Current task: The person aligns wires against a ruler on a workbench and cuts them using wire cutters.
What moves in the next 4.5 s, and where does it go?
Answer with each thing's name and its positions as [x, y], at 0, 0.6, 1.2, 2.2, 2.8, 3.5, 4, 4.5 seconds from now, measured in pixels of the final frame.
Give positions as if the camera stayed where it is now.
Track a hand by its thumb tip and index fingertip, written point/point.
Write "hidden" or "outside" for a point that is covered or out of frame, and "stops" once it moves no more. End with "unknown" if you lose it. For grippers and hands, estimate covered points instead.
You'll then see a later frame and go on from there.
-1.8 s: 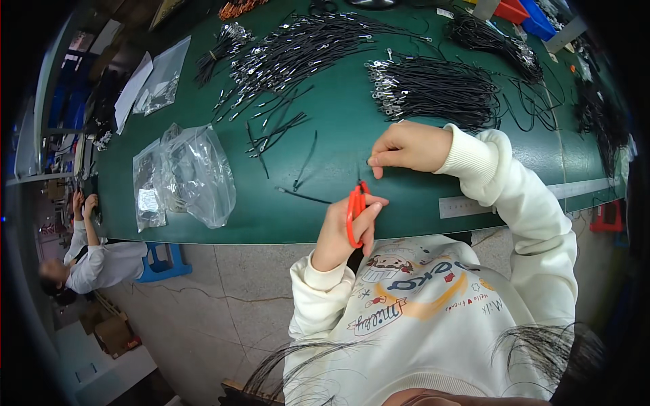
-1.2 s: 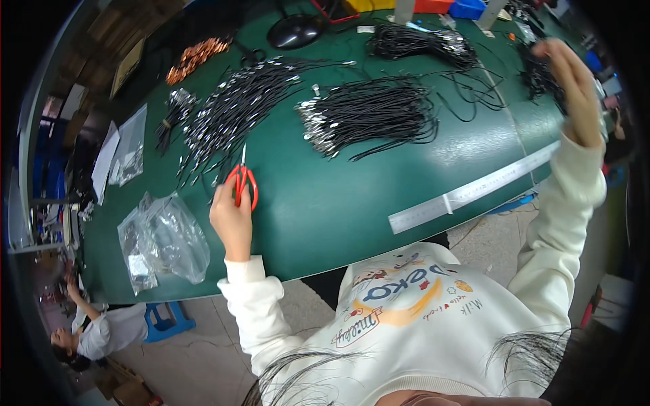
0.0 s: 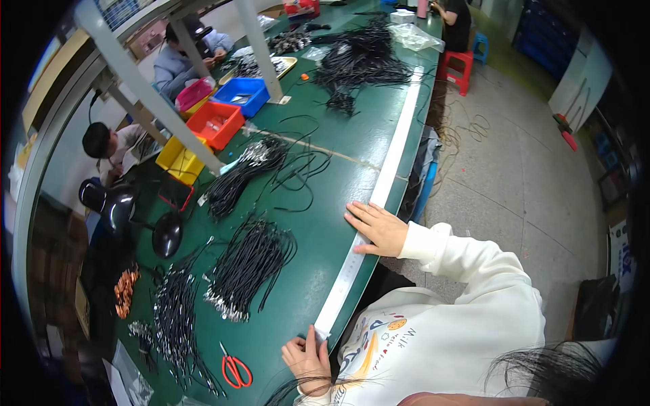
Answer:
long steel ruler: [378, 203] [378, 206] [377, 203] [366, 240] [372, 228] [370, 241] stops
small bunch of black wires with terminals: hidden hidden hidden hidden [216, 251] [276, 306] [312, 316] [318, 287]
left hand: [325, 344]/[310, 328] [295, 360]/[285, 356] [291, 357]/[284, 354] [303, 375]/[295, 372] [298, 368]/[292, 364] [272, 357]/[260, 352] [304, 356]/[309, 358] [307, 341]/[310, 343]
right hand: [358, 250]/[349, 216] [431, 116]/[434, 121] outside [249, 272]/[242, 265] [203, 240]/[207, 247] [288, 287]/[283, 287] [318, 301]/[319, 295] [338, 211]/[324, 208]

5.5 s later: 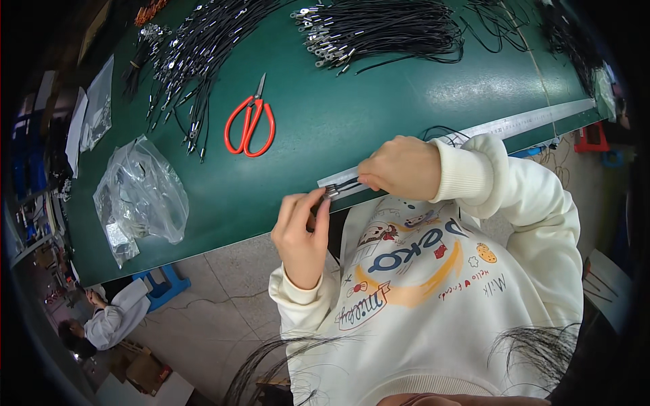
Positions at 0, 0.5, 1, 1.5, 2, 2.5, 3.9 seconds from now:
left hand: [327, 205]/[321, 193] [314, 205]/[314, 196] [320, 214]/[322, 196] [319, 206]/[325, 193] [323, 201]/[329, 191] [335, 201]/[336, 187] [321, 202]/[330, 194]
right hand: [368, 181]/[382, 182] [363, 186]/[369, 184] [364, 186]/[372, 184] [362, 185]/[377, 176] [367, 180]/[382, 174] [390, 160]/[403, 170] [410, 170]/[415, 170]

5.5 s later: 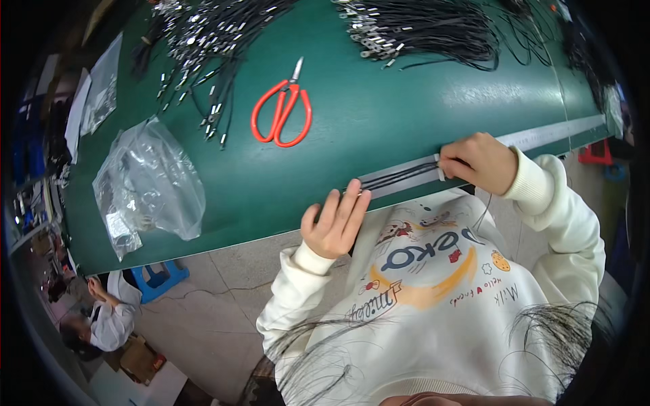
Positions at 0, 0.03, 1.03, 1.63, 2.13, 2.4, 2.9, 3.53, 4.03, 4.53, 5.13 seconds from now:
small bunch of black wires with terminals: [411, 172] [411, 171] [409, 175] [408, 177] [408, 177] [408, 174] [416, 130] [392, 94] [416, 75] stops
black wire with ring terminal: hidden hidden hidden hidden hidden hidden hidden hidden [396, 186] [412, 180] [407, 184]
left hand: [352, 202]/[360, 191] [351, 202]/[359, 192] [347, 202]/[357, 190] [343, 204]/[352, 194] [340, 207]/[346, 199] [345, 210]/[349, 196] [354, 168]/[357, 159] [369, 134]/[366, 127] [348, 203]/[346, 197] [350, 200]/[350, 194] [328, 182]/[322, 171]
right hand: [446, 165]/[450, 171] [445, 165]/[449, 171] [442, 165]/[451, 172] [441, 166]/[449, 171] [442, 167]/[450, 172] [441, 165]/[449, 171] [463, 123]/[461, 116] [429, 106]/[415, 88] [426, 183]/[429, 182] [446, 172]/[451, 177] [448, 173]/[453, 177]

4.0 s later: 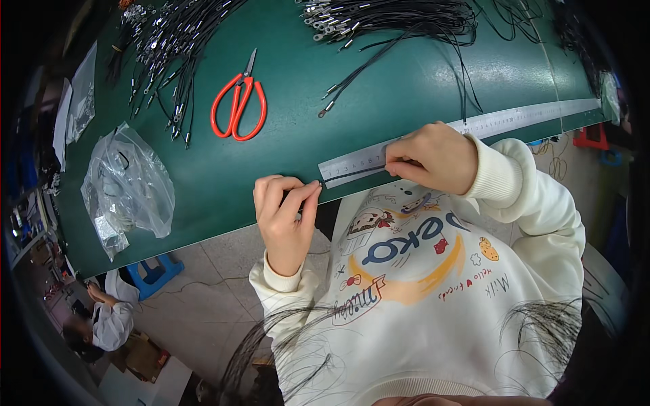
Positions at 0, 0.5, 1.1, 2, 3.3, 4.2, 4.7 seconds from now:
red-handled scissors: [241, 100] [241, 100] [241, 100] [352, 226] [251, 160] [246, 135] [246, 135]
small bunch of black wires with terminals: [381, 53] [381, 53] [381, 53] [381, 53] [367, 63] [358, 75] [388, 158]
black wire with ring terminal: [364, 172] [380, 165] [378, 169] [326, 143] hidden hidden hidden
left hand: [314, 192]/[311, 186] [316, 189]/[314, 183] [290, 172]/[282, 162] [357, 234]/[351, 197] [273, 153]/[271, 148] [320, 135]/[306, 109] [347, 176]/[346, 171]
right hand: [396, 167]/[400, 167] [419, 155]/[425, 160] [422, 156]/[429, 161] [392, 149]/[389, 162] [387, 62]/[372, 70] [380, 69]/[375, 61] [428, 158]/[427, 154]

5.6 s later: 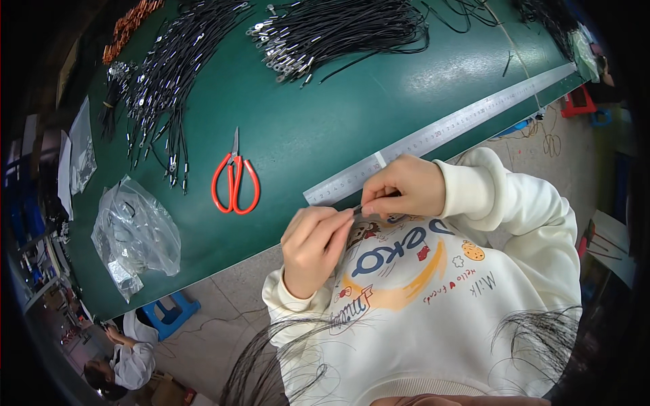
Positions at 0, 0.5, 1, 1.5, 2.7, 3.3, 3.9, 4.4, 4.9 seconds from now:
red-handled scissors: [236, 177] [236, 177] [236, 177] [236, 177] [236, 177] [236, 177] [236, 177] [237, 174] [260, 214]
small bunch of black wires with terminals: [381, 199] [348, 194] [343, 191] [343, 190] [345, 189] [364, 180] [366, 179] [362, 183] [358, 178]
left hand: [347, 224]/[346, 214] [314, 212]/[308, 205] [307, 220]/[300, 207] [313, 213]/[309, 205] [318, 216]/[314, 199] [313, 215]/[315, 201] unknown
right hand: [369, 213]/[372, 214] [339, 199]/[344, 194] [335, 195]/[343, 191] [334, 196]/[344, 190] [338, 190]/[349, 190] [396, 167]/[402, 172] [404, 165]/[406, 168] [402, 163]/[405, 167] [394, 167]/[398, 173]

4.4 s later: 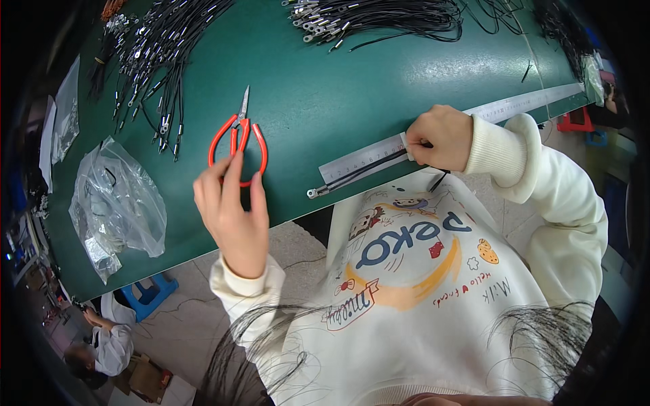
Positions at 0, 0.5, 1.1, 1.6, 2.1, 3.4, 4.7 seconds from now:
red-handled scissors: [240, 142] [263, 190] [395, 202] [387, 188] [348, 220] [247, 232] [350, 225]
small bunch of black wires with terminals: [376, 164] [374, 159] [364, 156] [334, 140] [285, 121] hidden hidden
short black wire with ring terminal: hidden hidden hidden hidden [285, 109] [295, 175] [440, 209]
left hand: [252, 179]/[238, 152] [280, 202]/[272, 187] [395, 212]/[395, 187] [390, 185]/[395, 175] [366, 223]/[369, 211] [270, 209]/[259, 180] [349, 232]/[332, 217]
right hand: [419, 148]/[421, 153] [414, 152]/[416, 158] [425, 157]/[420, 169] [408, 135]/[403, 149] [479, 34]/[475, 48] [294, 173]/[296, 170] [358, 165]/[408, 175]

